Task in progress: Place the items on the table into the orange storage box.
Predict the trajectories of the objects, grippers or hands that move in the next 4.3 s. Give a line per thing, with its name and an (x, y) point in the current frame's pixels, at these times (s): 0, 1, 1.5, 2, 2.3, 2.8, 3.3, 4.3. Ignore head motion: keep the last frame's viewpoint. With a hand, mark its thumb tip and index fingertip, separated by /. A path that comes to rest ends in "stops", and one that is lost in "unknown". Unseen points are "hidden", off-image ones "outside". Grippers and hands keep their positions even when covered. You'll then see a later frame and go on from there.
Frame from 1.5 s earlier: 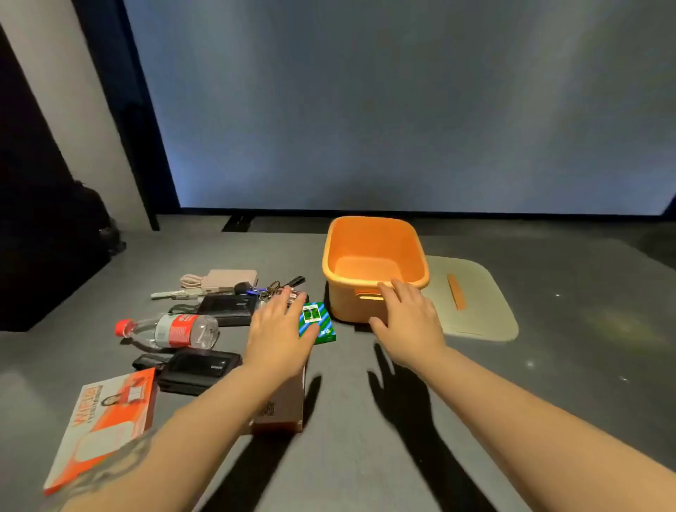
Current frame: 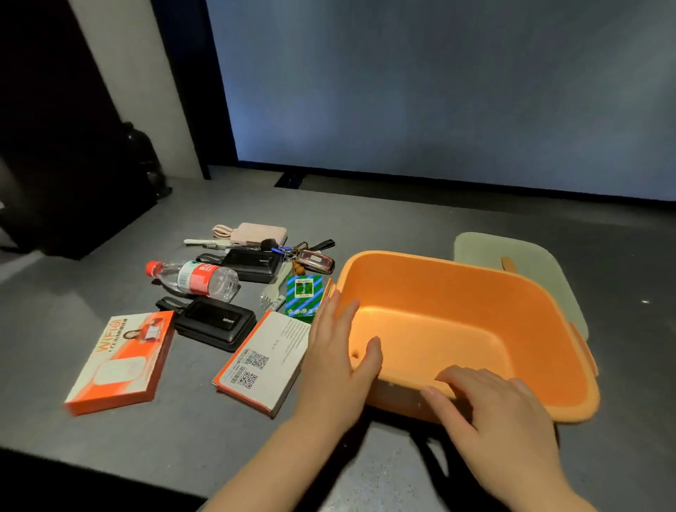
orange storage box: (462, 333) (450, 344) stops
orange and white WiFi box: (122, 360) (128, 346) (129, 309) (290, 262) (368, 260) (375, 262) (419, 295) (394, 322)
orange and white WiFi box with QR codes: (266, 361) (262, 347) (249, 335) (392, 282) (451, 319) (395, 336) (390, 347) (390, 347)
left hand: (377, 335)/(362, 295) (170, 355)/(134, 318) (174, 327)/(150, 272) (326, 297)/(305, 218) (384, 295)/(374, 217) (375, 297)/(393, 225) (410, 327)/(440, 251) (349, 271)/(356, 253)
right hand: (426, 383)/(430, 392) (220, 373)/(289, 321) (222, 358)/(282, 301) (377, 322)/(416, 237) (458, 369)/(429, 283) (412, 362)/(378, 310) (443, 332)/(434, 235) (382, 354)/(377, 305)

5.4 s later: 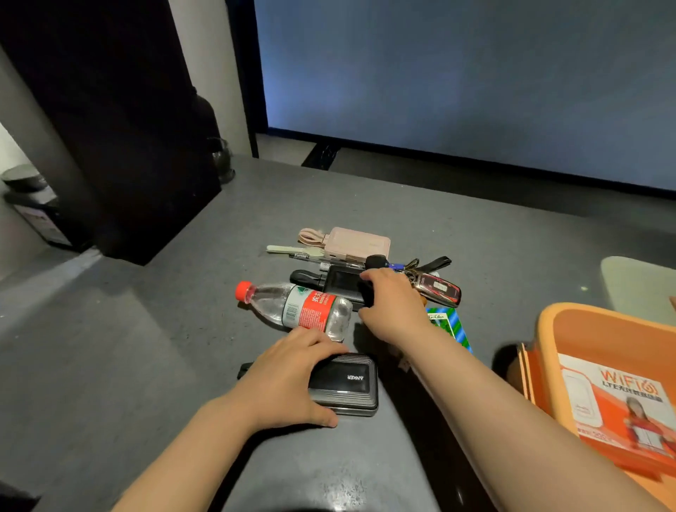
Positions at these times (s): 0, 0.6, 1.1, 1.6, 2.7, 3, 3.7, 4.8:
black Anker power bank: (330, 384) (330, 387) (334, 379) (550, 384) outside outside (665, 377) (666, 376)
black Anker power bank: (354, 285) (356, 291) (373, 268) (642, 335) (673, 402) outside (639, 408) (636, 407)
left hand: (342, 423)/(353, 346) (337, 424)/(353, 352) (340, 422)/(360, 345) (544, 447)/(582, 343) outside outside (671, 418)/(654, 340) (407, 327)/(407, 306)
right hand: (365, 307)/(361, 271) (348, 322)/(356, 274) (362, 298)/(373, 244) (645, 382)/(637, 302) outside outside outside (445, 346)/(442, 304)

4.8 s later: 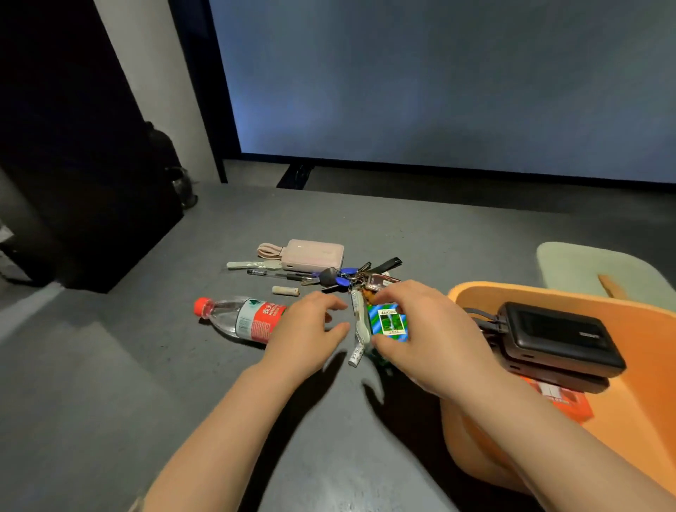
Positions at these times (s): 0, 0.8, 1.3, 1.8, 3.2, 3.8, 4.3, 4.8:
green and blue striped card pack: (389, 329) (393, 330) (395, 280) (673, 401) (619, 424) stops
wrapped pale plastic spork: (360, 319) (344, 315) (346, 229) (581, 294) (624, 415) (626, 420) stops
white AA battery: (357, 355) (357, 355) (357, 355) (357, 355) (357, 355) (357, 355) (339, 350) (296, 315)
left hand: (348, 322)/(349, 303) (320, 318)/(319, 322) (314, 248)/(319, 250) (539, 302)/(548, 313) (539, 341)/(543, 331) (353, 349)/(366, 323) (344, 358)/(352, 332) (301, 326)/(303, 298)
right hand: (371, 332)/(368, 296) (369, 342)/(411, 313) (370, 303)/(422, 238) outside (646, 417)/(637, 401) (448, 299)/(446, 289) (361, 316)/(351, 289) (334, 310)/(352, 282)

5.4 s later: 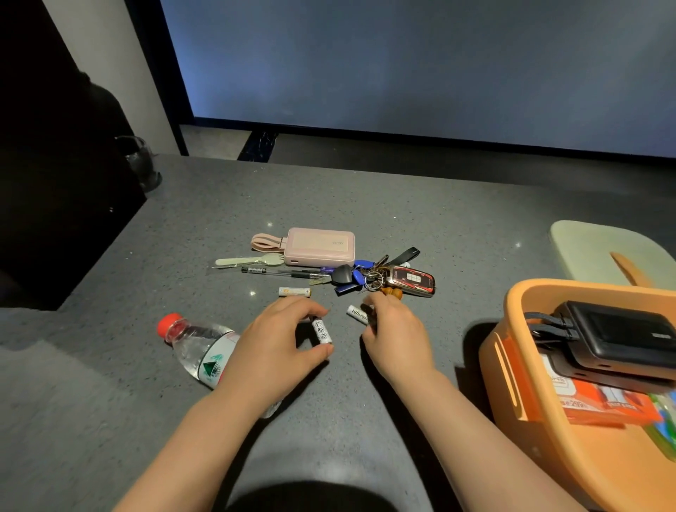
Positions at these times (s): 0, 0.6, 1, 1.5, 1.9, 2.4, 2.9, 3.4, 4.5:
white AA battery: (321, 331) (315, 327) (497, 323) outside outside outside hidden hidden hidden
white AA battery: (358, 315) (363, 332) (584, 362) outside (643, 372) hidden hidden hidden hidden
bunch of keys with car fob: (381, 277) (381, 277) (381, 277) (381, 277) (381, 277) (381, 277) (381, 277) (381, 277) (407, 268)
left hand: (332, 347)/(329, 314) (327, 342)/(323, 309) (504, 345)/(509, 303) outside outside outside outside (419, 301)/(420, 288) (338, 255)/(337, 231)
right hand: (369, 321)/(364, 301) (346, 349)/(359, 306) (566, 409)/(575, 357) outside (663, 406)/(645, 364) outside outside (512, 312)/(506, 278) (410, 243)/(422, 246)

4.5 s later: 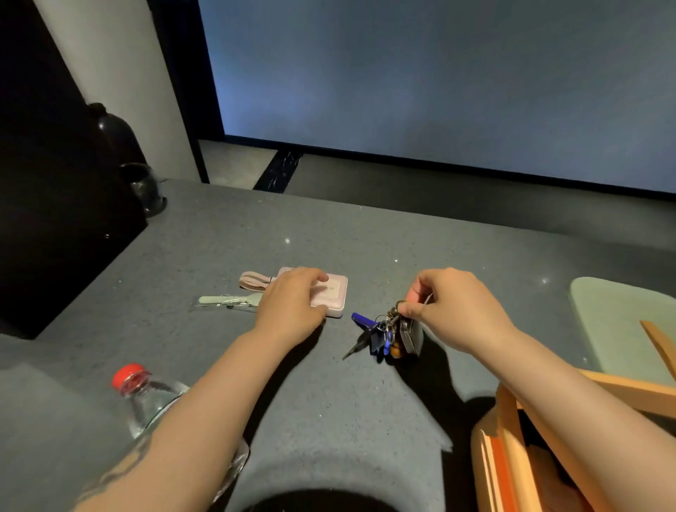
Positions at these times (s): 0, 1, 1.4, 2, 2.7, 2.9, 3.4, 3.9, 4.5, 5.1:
bunch of keys with car fob: (391, 333) outside outside outside stops
pink power bank: (313, 291) (511, 300) outside outside outside outside outside outside outside outside
left hand: (325, 304)/(326, 277) (580, 384)/(532, 277) outside outside outside outside outside outside/(650, 507) outside outside
right hand: (398, 304)/(411, 309) outside outside outside outside outside outside outside outside outside

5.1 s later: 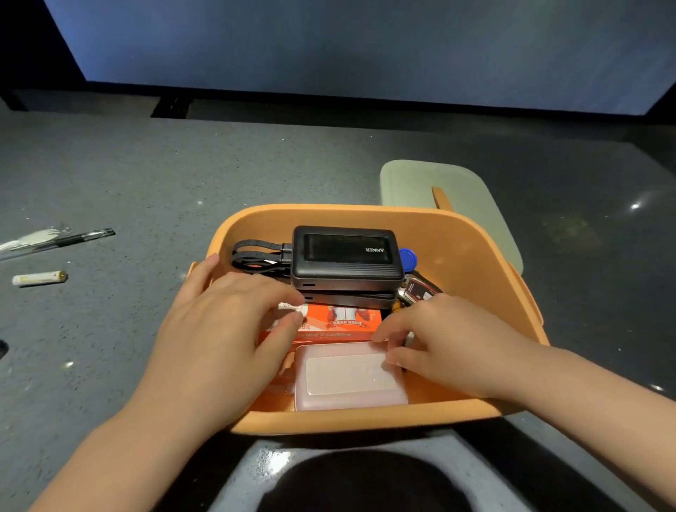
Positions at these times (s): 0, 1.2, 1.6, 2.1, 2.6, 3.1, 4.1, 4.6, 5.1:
white AA battery: (39, 278) (39, 278) (39, 278) (42, 279) (96, 281) (121, 258) (261, 287) hidden hidden
water bottle with red cap: outside outside outside outside outside outside (170, 207) (222, 204) (345, 327)
left hand: (303, 313)/(308, 307) (278, 294)/(288, 290) outside/(8, 321) outside outside outside (186, 224)/(64, 108) (238, 223)/(156, 94) (360, 375)/(401, 280)
right hand: (381, 352)/(361, 335) (356, 338)/(336, 327) outside outside (43, 280)/(52, 274) (30, 251)/(38, 246) (237, 287)/(255, 286) (266, 272)/(266, 259) (437, 274)/(415, 278)

